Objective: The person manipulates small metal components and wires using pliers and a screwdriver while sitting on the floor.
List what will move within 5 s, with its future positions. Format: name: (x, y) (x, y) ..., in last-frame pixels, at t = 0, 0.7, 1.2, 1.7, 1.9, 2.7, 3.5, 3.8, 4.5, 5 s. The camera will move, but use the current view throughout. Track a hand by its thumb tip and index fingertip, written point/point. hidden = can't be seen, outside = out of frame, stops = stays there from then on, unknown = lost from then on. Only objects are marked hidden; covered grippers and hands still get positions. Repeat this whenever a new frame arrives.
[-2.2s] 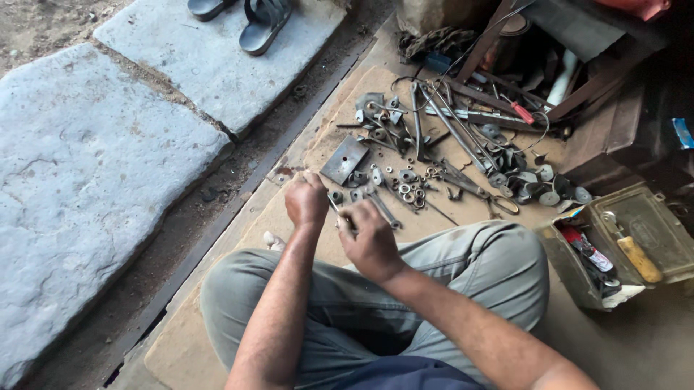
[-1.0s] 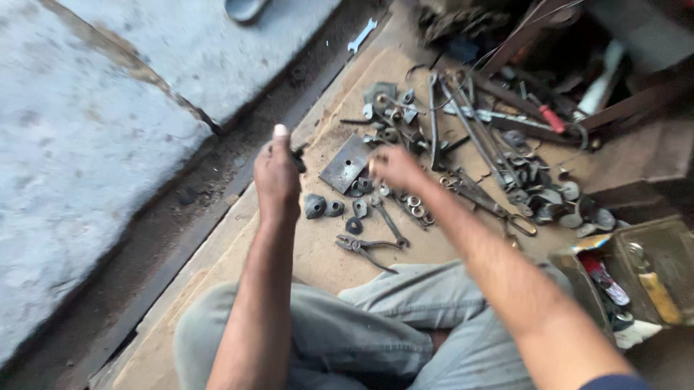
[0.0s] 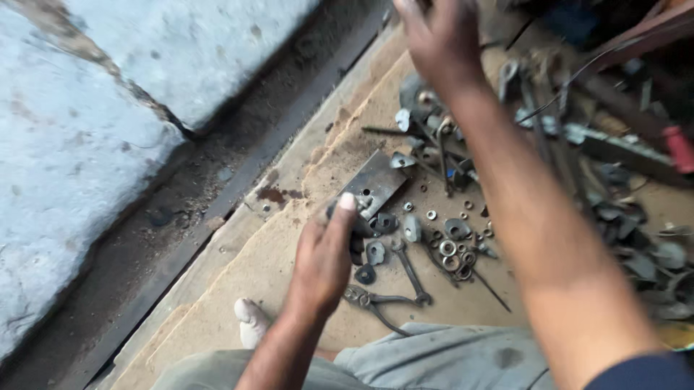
small silver open-ended wrench: hidden (404, 309) (362, 330) (373, 306) (385, 285) (381, 276) (378, 286) (368, 317) (371, 322) (435, 277)
small dark metal fitting with washer: (356, 222) (359, 218) (367, 200) (361, 202) (365, 205) (363, 211) (365, 216) (356, 215) (371, 232) (410, 261)
left hand: (349, 199)/(361, 227) (348, 195)/(362, 226) (362, 196)/(370, 208) (359, 197)/(361, 201) (362, 199)/(359, 202) (362, 211)/(356, 195) (360, 210)/(361, 203) (362, 209)/(359, 213) (377, 213)/(373, 246) (428, 265)/(405, 282)
right hand: (406, 9)/(413, 6) (453, 287)/(453, 270) (413, 292)/(414, 274) (401, 287)/(411, 280) (393, 278)/(391, 267) (400, 262)/(393, 263) (398, 273)/(395, 263) (390, 291)/(377, 297) (378, 321)/(374, 314) (463, 241)/(442, 242)

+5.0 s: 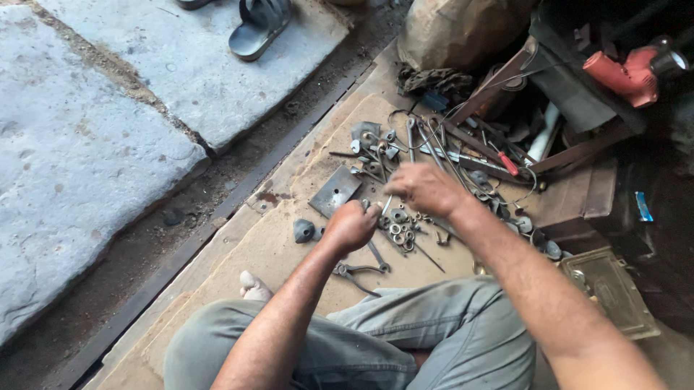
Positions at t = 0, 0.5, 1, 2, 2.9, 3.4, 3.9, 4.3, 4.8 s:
small silver open-ended wrench: (388, 203) (347, 212) (353, 215) (364, 222) (351, 208) (358, 215) (364, 215) (368, 215) hidden
small dark metal fitting with washer: (369, 207) (328, 184) (344, 177) (345, 189) (349, 178) (355, 190) (354, 188) (353, 186) hidden
left hand: (382, 204)/(366, 229) (326, 173)/(325, 197) (349, 174)/(339, 198) (339, 166)/(348, 184) (346, 165)/(351, 166) (359, 162)/(355, 191) (355, 205)/(348, 220) (350, 173)/(343, 191) (359, 181)/(353, 208)
right hand: (402, 189)/(389, 193) (355, 232)/(358, 232) (350, 229)/(350, 219) (371, 220)/(357, 226) (359, 209)/(345, 213) (365, 224)/(351, 226) (376, 216)/(381, 208) (366, 222)/(363, 225) (362, 219)/(360, 215)

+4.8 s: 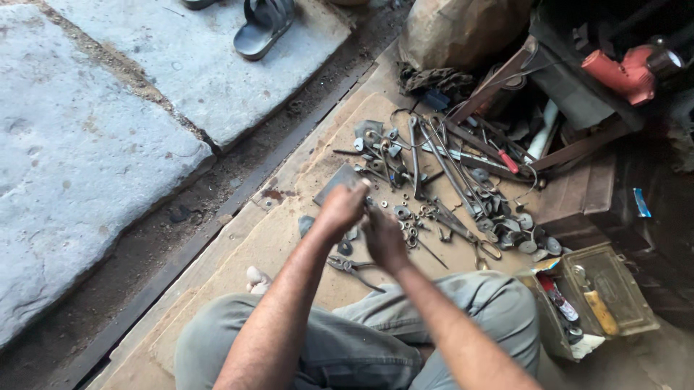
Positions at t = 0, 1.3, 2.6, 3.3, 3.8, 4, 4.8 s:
small dark metal fitting with washer: hidden (346, 181) (346, 232) (346, 233) (345, 233) stops
left hand: (364, 179)/(359, 206) (342, 158)/(343, 187) (358, 241)/(353, 235) (358, 237)/(352, 233) (355, 239)/(351, 225) (353, 238)/(350, 224) (349, 239)/(345, 226)
right hand: (368, 217)/(365, 212) (402, 206)/(398, 198) (361, 221)/(354, 231) (358, 232)/(354, 224) (359, 223)/(355, 226) (354, 225)/(350, 226) (352, 227)/(349, 228)

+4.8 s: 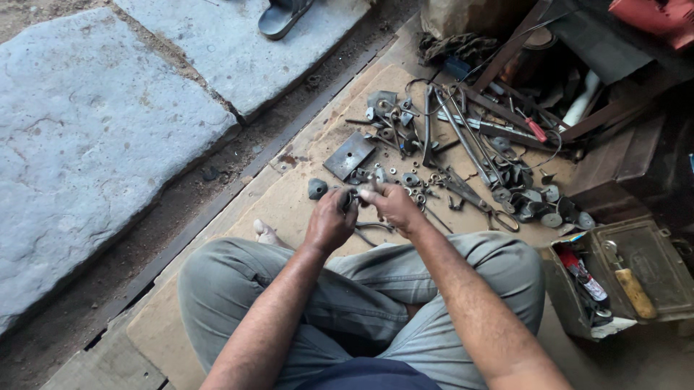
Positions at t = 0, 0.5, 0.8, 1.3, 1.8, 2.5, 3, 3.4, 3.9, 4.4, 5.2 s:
right hand: (363, 196)/(362, 197) (365, 194)/(361, 191) (361, 196)/(357, 191) (364, 194)/(362, 189) (364, 189)/(362, 192) (371, 188)/(365, 182) (371, 193)/(366, 186) (374, 187)/(368, 187) (369, 193)/(367, 188) (366, 200)/(361, 193) (362, 197)/(359, 197)

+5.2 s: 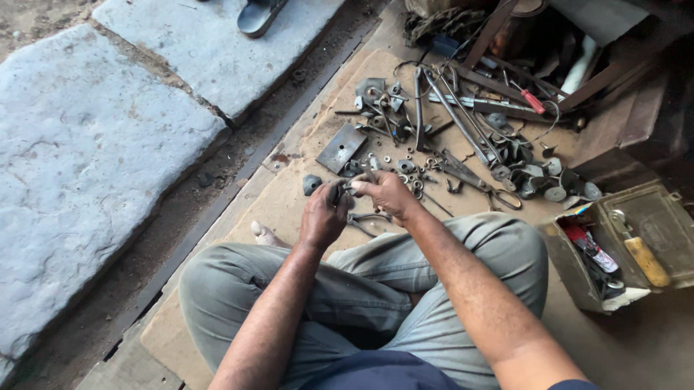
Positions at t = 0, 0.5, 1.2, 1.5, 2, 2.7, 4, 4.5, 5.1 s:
small dark metal fitting with washer: (343, 190) (347, 193) (341, 192) (339, 189) (320, 178) (309, 172) (317, 167) (324, 170) (332, 170)
large scissors with brass handles: (477, 181) (477, 181) (477, 181) (477, 181) (477, 181) (477, 181) (497, 182) (361, 174) (326, 202)
left hand: (347, 196)/(343, 181) (351, 201)/(347, 181) (345, 193)/(348, 192) (341, 193)/(346, 188) (322, 172)/(326, 170) (315, 161)/(316, 165) (313, 166)/(317, 164) (319, 167)/(326, 156) (326, 166)/(330, 160)
right hand: (357, 185)/(355, 185) (352, 195)/(351, 189) (357, 189)/(360, 183) (376, 173)/(382, 167) (417, 173)/(417, 161) (376, 202)/(377, 197) (502, 200)/(517, 200) (364, 202)/(370, 195) (346, 213)/(348, 226)

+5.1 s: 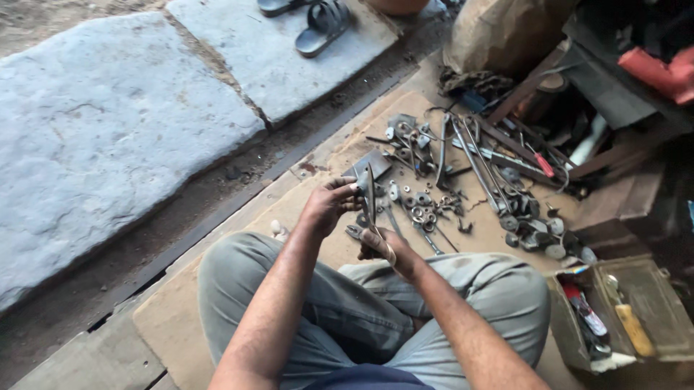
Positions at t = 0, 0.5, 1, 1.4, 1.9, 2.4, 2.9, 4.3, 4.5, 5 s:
small dark metal fitting with washer: (357, 191) (357, 197) (351, 192) (352, 200) (347, 196) (354, 205) (353, 203) (350, 203) (350, 203) (358, 208)
left hand: (353, 186)/(357, 182) (355, 192)/(355, 189) (351, 187)/(351, 182) (353, 191)/(358, 197) (351, 192)/(351, 199) (357, 194)/(362, 200) (359, 200)/(362, 209) (354, 198)/(355, 207) (355, 195)/(355, 205) (363, 203)/(359, 214)
right hand: (367, 232)/(362, 246) (368, 225)/(363, 240) (364, 234)/(370, 243) (359, 236)/(363, 247) (362, 242)/(366, 245) (361, 240)/(368, 249) (367, 242)/(369, 249) stops

